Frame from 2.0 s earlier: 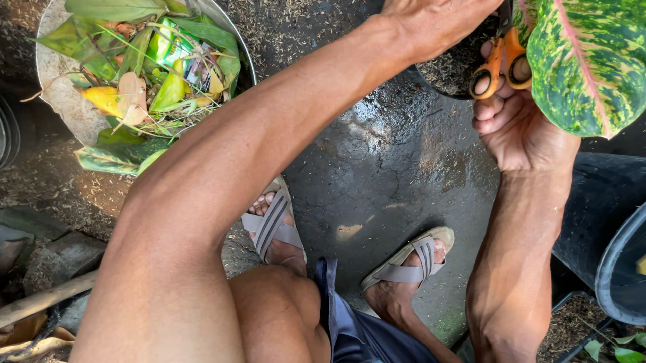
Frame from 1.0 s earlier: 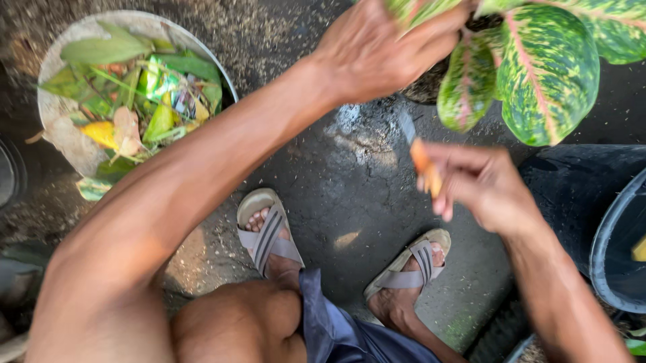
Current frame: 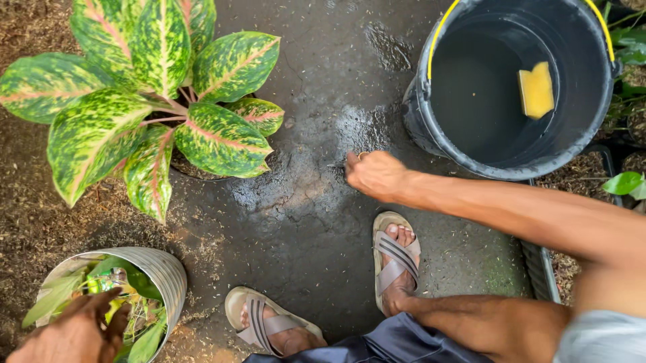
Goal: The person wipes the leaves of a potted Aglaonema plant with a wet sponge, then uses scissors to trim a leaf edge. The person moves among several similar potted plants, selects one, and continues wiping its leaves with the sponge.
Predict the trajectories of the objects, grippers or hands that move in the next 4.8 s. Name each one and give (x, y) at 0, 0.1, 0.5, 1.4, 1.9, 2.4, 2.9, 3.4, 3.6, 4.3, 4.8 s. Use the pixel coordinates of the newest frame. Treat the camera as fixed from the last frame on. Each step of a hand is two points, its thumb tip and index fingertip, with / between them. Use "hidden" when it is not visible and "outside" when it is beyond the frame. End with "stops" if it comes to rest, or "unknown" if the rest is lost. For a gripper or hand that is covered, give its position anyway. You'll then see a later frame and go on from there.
yellow sponge: (536, 90) (536, 90) hidden hidden (197, 170) (138, 161) (135, 150) (140, 181) (114, 168) (126, 178) (163, 218)
left hand: (113, 318)/(107, 298) (133, 314)/(131, 291) (233, 254)/(236, 245) (211, 165)/(228, 141) (213, 158)/(190, 135) (210, 181)/(187, 143) (214, 179)/(185, 143) (176, 172)/(178, 141) (163, 171)/(169, 135) (172, 150)/(180, 125) (132, 169)/(160, 126)
right hand: (366, 174)/(356, 163) (393, 150)/(384, 145) unknown

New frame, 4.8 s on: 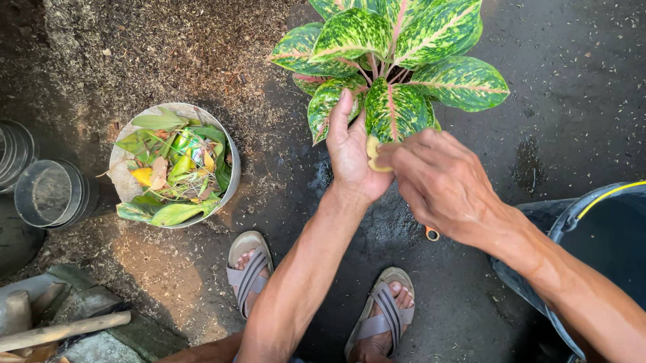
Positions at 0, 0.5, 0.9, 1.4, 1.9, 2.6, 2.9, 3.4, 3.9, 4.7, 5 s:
yellow sponge: (378, 154) (380, 115) (447, 159) (455, 203) (427, 164) (373, 88) (388, 98) (401, 88) (478, 70) (344, 35) (351, 55)
left hand: (345, 97)/(386, 86) (351, 99)/(380, 90) (370, 102)/(366, 85) (392, 159)/(435, 113) (393, 107)/(413, 73) (376, 68)/(379, 59) (373, 79)/(385, 35) (406, 43)/(396, 82) (383, 30)/(398, 39) (341, 77)/(362, 55) (327, 84)/(345, 57)
right hand: (404, 178)/(384, 159) (405, 131)/(390, 117) (455, 173)/(447, 148) (460, 200)/(458, 184) (438, 165)/(439, 147) (380, 86)/(388, 77) (398, 97)/(404, 83) (402, 91)/(418, 61) (495, 85)/(523, 34) (373, 49)/(366, 31) (378, 64)/(362, 51)

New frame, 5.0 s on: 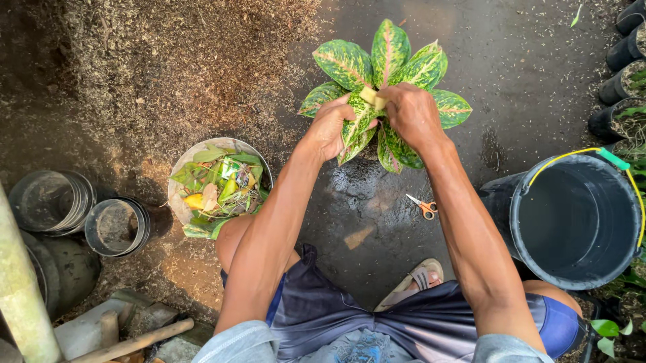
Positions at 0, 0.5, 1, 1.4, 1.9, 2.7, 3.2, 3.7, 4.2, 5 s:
yellow sponge: (372, 98) (356, 114) (370, 161) (361, 171) (391, 103) (334, 164) (372, 206) (356, 179) (378, 180) (434, 181)
potted variegated Aglaonema plant: (383, 98) (383, 98) (383, 98) (383, 98) (383, 98) (383, 98) (383, 98) (384, 107) (384, 111) (387, 103)
left hand: (355, 117)/(361, 95) (333, 78)/(353, 95) (375, 91)/(355, 61) (366, 120)/(397, 86) (398, 88)/(374, 108) (356, 33)/(349, 29) (257, 77)/(260, 69) (260, 78)/(263, 71) (288, 127)/(293, 128) (372, 144)/(363, 138)
right hand: (391, 103)/(380, 95) (380, 115)/(360, 113) (383, 158)/(378, 147) (372, 172)/(369, 161) (386, 106)/(393, 105) (349, 166)/(345, 148) (368, 183)/(368, 186) (363, 160)/(377, 160) (407, 137)/(400, 135) (435, 187)/(439, 163)

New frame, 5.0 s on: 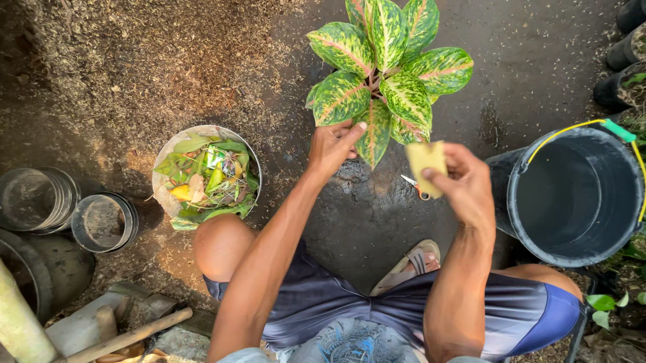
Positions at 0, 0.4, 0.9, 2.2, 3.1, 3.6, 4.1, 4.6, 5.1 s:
yellow sponge: (427, 166) (368, 136) (364, 127) hidden (340, 136) (362, 182) (402, 139) (352, 164) (403, 176)
left hand: (361, 128)/(352, 121) (368, 136)/(371, 119) (362, 144)/(364, 118) (320, 105)/(356, 96) (304, 104)/(356, 96) (314, 103)/(347, 92) (362, 123)/(367, 114) (331, 112)/(369, 110) (402, 156)/(390, 108)
right hand: (428, 173)/(433, 146) (371, 141)/(373, 121) (359, 117)/(369, 108) (353, 125)/(370, 110) (354, 145)/(342, 117) (374, 179)/(380, 149) (416, 146)/(420, 131) (368, 177)/(361, 163) (420, 181)/(414, 165)

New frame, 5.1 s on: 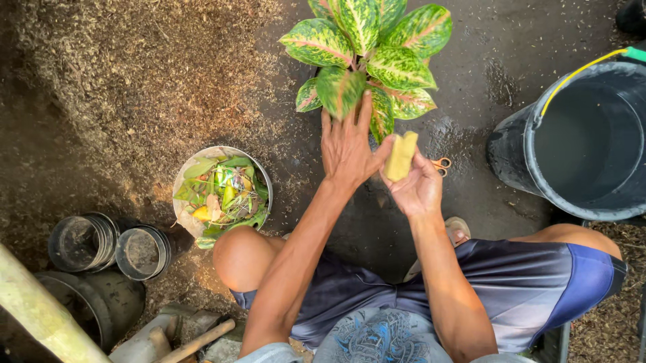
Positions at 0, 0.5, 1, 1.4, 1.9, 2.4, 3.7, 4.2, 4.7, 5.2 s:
yellow sponge: (401, 156) (388, 165) (360, 101) (361, 116) (340, 139) (364, 198) (339, 113) (337, 119) (335, 126) (370, 165)
left hand: (389, 137)/(366, 92) (360, 122)/(359, 79) (342, 99)/(347, 80) (337, 98)/(343, 80) (339, 79)/(345, 81) (338, 105)/(328, 92) (356, 132)/(355, 109) (351, 129)/(349, 121) (313, 105)/(351, 98) (352, 120)/(344, 107)
right hand: (418, 159)/(411, 143) (391, 162)/(388, 151) (358, 105)/(367, 92) (362, 112)/(370, 99) (344, 131)/(347, 110) (365, 192)/(360, 186) (355, 123)/(350, 107) (357, 112)/(348, 103) (353, 133)/(354, 125) (377, 163)/(373, 154)

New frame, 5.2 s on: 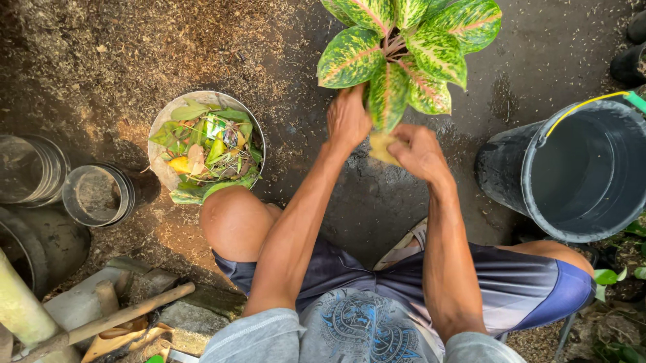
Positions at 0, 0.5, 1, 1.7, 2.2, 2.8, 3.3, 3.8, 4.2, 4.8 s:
yellow sponge: (385, 148) (391, 159) (381, 103) (371, 105) (367, 153) (360, 183) (366, 192) (411, 179) (434, 99) (392, 89)
potted variegated Aglaonema plant: (394, 50) (392, 51) (387, 47) (387, 47) (389, 46) (384, 51) (394, 63) (405, 64) stops
left hand: (375, 97)/(367, 81) (383, 111)/(388, 88) (381, 76)/(384, 65) (384, 64)/(384, 64) (363, 95)/(353, 84) (342, 91)/(343, 91) (367, 108)/(362, 102) (382, 132)/(389, 133) (387, 106)/(395, 92) (375, 125)/(381, 108)
right hand: (393, 147)/(389, 138) (399, 157)/(395, 150) (385, 94)/(388, 83) (383, 93)/(386, 78) (376, 155)/(369, 140) (367, 184)/(358, 173) (366, 185)/(361, 176) (416, 182)/(416, 170) (435, 113)/(444, 93) (403, 100)/(398, 83)

